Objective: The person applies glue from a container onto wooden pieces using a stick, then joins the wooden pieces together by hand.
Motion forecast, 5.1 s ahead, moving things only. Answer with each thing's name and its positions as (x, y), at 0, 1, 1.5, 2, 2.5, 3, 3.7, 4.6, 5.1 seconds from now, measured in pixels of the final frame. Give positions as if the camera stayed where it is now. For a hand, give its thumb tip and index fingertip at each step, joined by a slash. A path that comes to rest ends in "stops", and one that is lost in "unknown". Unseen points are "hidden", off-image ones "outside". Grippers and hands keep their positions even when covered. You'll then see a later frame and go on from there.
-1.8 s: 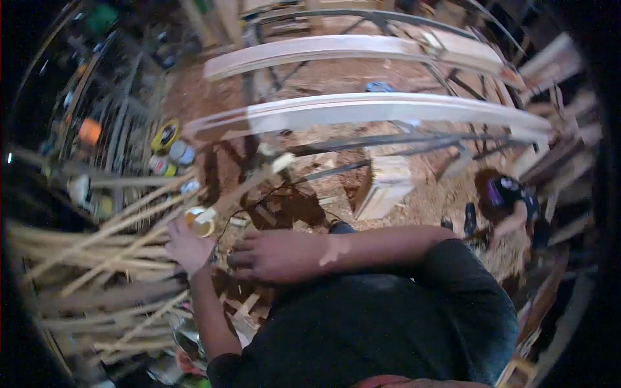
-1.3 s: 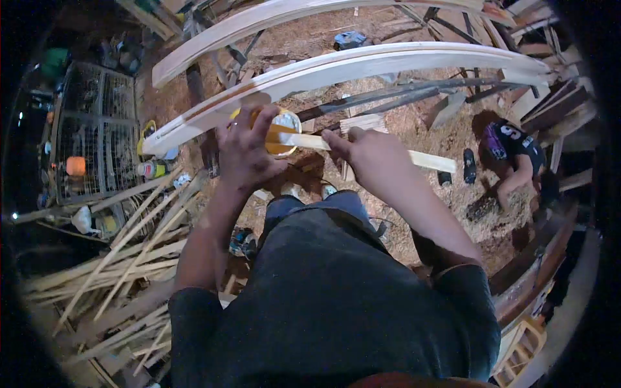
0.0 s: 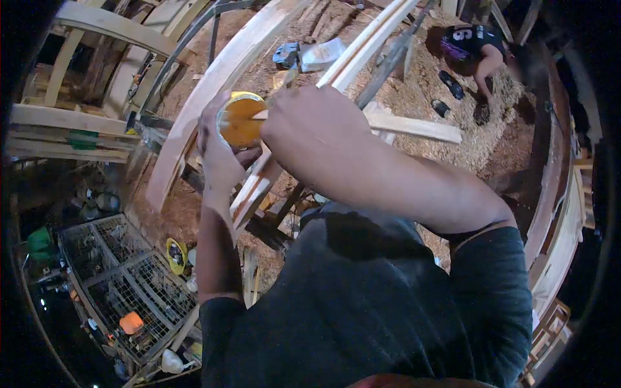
yellow glue container: (242, 121) (190, 72) (197, 76) stops
thin wooden glue stick: (369, 121) (170, 18) (165, 30) (171, 31) stops
wide wooden board with tenons: outside outside outside outside (302, 1) (287, 32) (242, 147) (246, 219) (244, 163)
left hand: (259, 147)/(226, 95) (201, 63)/(174, 63) (207, 70)/(176, 77) (260, 46)/(262, 52) (274, 7)/(282, 15) (245, 122)/(238, 118) (237, 287)/(234, 279) (261, 304)/(263, 297) (222, 251)/(231, 257)
right hand: (293, 142)/(298, 139) outside/(308, 5) outside outside/(288, 4) outside/(325, 9) outside (187, 74)/(178, 84) (202, 148)/(203, 142) (219, 117)/(220, 112)

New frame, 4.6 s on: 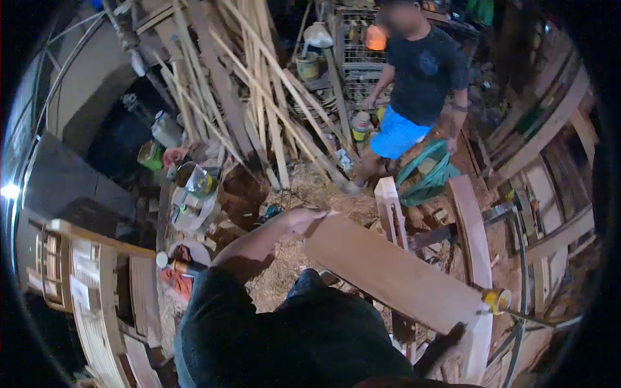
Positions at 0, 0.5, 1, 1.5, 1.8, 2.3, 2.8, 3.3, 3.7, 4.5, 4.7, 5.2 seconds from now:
thin wooden glue stick: (532, 319) (532, 319) (532, 319) (532, 319) (532, 319) (532, 319) (534, 323) (535, 328) (506, 367) (413, 371) (412, 376) (406, 365)
wide wooden board with tenons: (393, 275) (421, 310) (421, 314) (426, 311) (427, 283) (445, 276) (447, 280) (446, 275) (444, 281) (438, 291) (440, 290) (437, 286)
left hand: (325, 216)/(327, 218) (392, 237)/(378, 228) (396, 236)/(380, 227) (391, 228)/(377, 222) (390, 176)/(379, 173) (410, 178)/(407, 171) (429, 229)/(423, 225) (430, 230)/(423, 225) (429, 231)/(425, 225) (423, 243)/(430, 232) stops
right hand: (458, 291)/(459, 289) (460, 312)/(461, 309) (469, 343)/(468, 342) (465, 365)/(463, 365) (452, 351)/(450, 353) (441, 334)/(443, 341) (512, 303)/(512, 303) (520, 311)/(519, 312) (508, 367)/(509, 364) (404, 375)/(416, 370) (403, 378)/(416, 374) (397, 371)/(409, 366)

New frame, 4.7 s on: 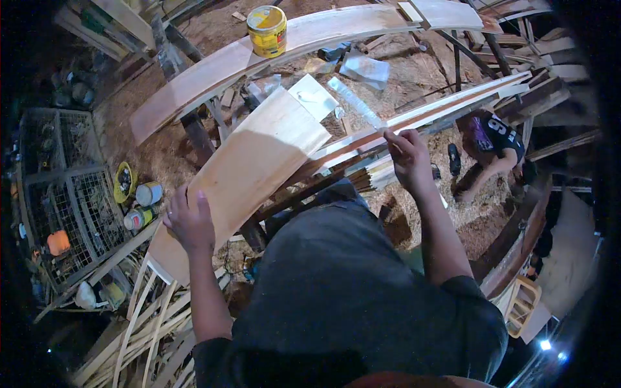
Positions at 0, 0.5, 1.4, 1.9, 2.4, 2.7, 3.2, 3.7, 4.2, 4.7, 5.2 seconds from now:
thin wooden glue stick: (386, 133) (369, 149) (267, 153) (270, 161) stops
wide wooden board with tenons: (243, 175) (244, 173) (230, 170) (230, 156) (256, 140) (287, 162) (293, 197) (357, 212) stops
try square with yellow blade: hidden hidden hidden hidden hidden (205, 101) (205, 101) (205, 101) (205, 101) (205, 102) (155, 133)
left hand: (200, 195)/(185, 186) (199, 196)/(183, 187) (201, 233)/(183, 230) (174, 277)/(158, 277) (148, 277)/(139, 271) (121, 249)/(118, 246) (139, 203)/(135, 195) (159, 154)/(161, 151) (179, 128)/(180, 128) (196, 112)/(198, 114) (150, 129)/(152, 130)
right hand: (390, 147)/(382, 133) (379, 162)/(370, 150) (282, 160)/(271, 148) (267, 165)/(264, 150) (187, 225)/(181, 215) (177, 219)/(166, 211) (148, 226)/(149, 215) (121, 177)/(121, 168) (179, 68)/(181, 47) (195, 72)/(195, 47) (176, 74)/(183, 54)

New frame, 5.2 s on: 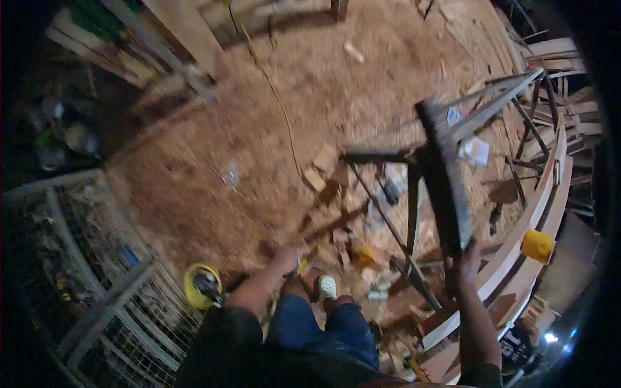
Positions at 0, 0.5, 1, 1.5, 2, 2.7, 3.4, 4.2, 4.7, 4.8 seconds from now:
wide wooden board with tenons: (495, 306) (495, 306) (495, 306) (495, 306) (495, 306) (495, 306) (495, 306) (495, 306) (460, 306) (457, 302)
try square with yellow blade: (306, 262) (216, 138) hidden hidden hidden hidden hidden hidden hidden hidden
left hand: (298, 260)/(297, 259) (198, 151)/(197, 149) unknown
right hand: (453, 254)/(473, 233) (453, 257)/(471, 238) (463, 225)/(482, 223) (438, 130)/(459, 136) (394, 120)/(414, 120) (399, 112)/(421, 120) (274, 240)/(285, 239) (294, 382)/(293, 378) outside outside

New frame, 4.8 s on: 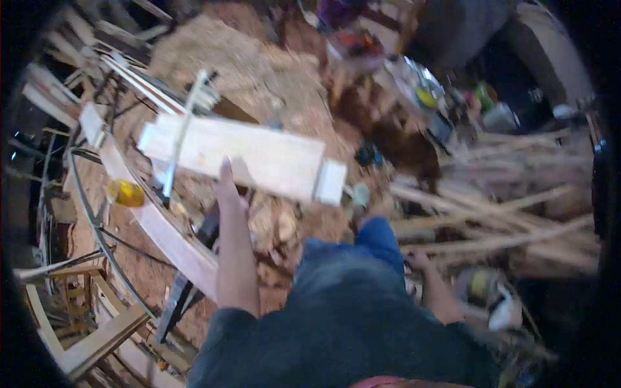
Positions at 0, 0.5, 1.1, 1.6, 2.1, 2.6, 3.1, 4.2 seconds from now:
yellow glue container: (125, 193) (125, 193) (125, 193) (125, 193) (125, 193) (123, 198) (99, 163) (102, 120)
thin wooden glue stick: (183, 134) (183, 134) (183, 134) (185, 132) (141, 128) (124, 98) (126, 106) (107, 91)
wide wooden board with tenons: (243, 157) (234, 166) (229, 149) (201, 126) (175, 120) (156, 125) stops
left hand: (226, 161)/(226, 159) (223, 154)/(210, 162) (224, 150)/(213, 165) (224, 147)/(207, 165) (211, 144)/(202, 177) (133, 185)/(119, 216) (106, 156)/(84, 165) (103, 112)/(89, 124)
right hand: (403, 255)/(405, 257) (427, 148)/(427, 151) (327, 83)/(325, 84) (204, 79)/(188, 79) (169, 76)/(165, 82) (147, 61)/(140, 67) (125, 81)/(118, 88) (109, 47)/(96, 54)

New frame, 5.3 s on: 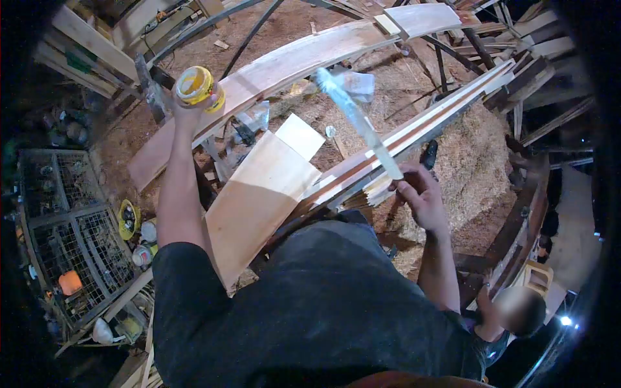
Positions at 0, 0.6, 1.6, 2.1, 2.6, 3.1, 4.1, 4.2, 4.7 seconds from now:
thin wooden glue stick: (376, 145) (376, 177) (337, 180) (334, 175) (350, 193) (357, 193) (366, 203) (371, 216) (381, 223)
wide wooden board with tenons: (257, 199) (262, 211) (277, 205) (280, 203) (281, 208) (280, 208) (288, 209) (281, 213) (292, 223)
left hand: (216, 97)/(193, 78) (242, 212)/(239, 203) (245, 227)/(228, 206) (247, 228)/(229, 206) (245, 227)/(230, 206) (245, 227)/(229, 206) (225, 206)/(235, 209) (221, 217)/(231, 214) (220, 220)/(233, 224)
right hand: (401, 183)/(398, 169) (393, 199)/(391, 193) (354, 193)/(348, 181) (347, 189)/(342, 174) (361, 205)/(356, 192) (368, 205)/(362, 194) (385, 220)/(381, 206) (398, 231)/(392, 217) (407, 238)/(402, 227)

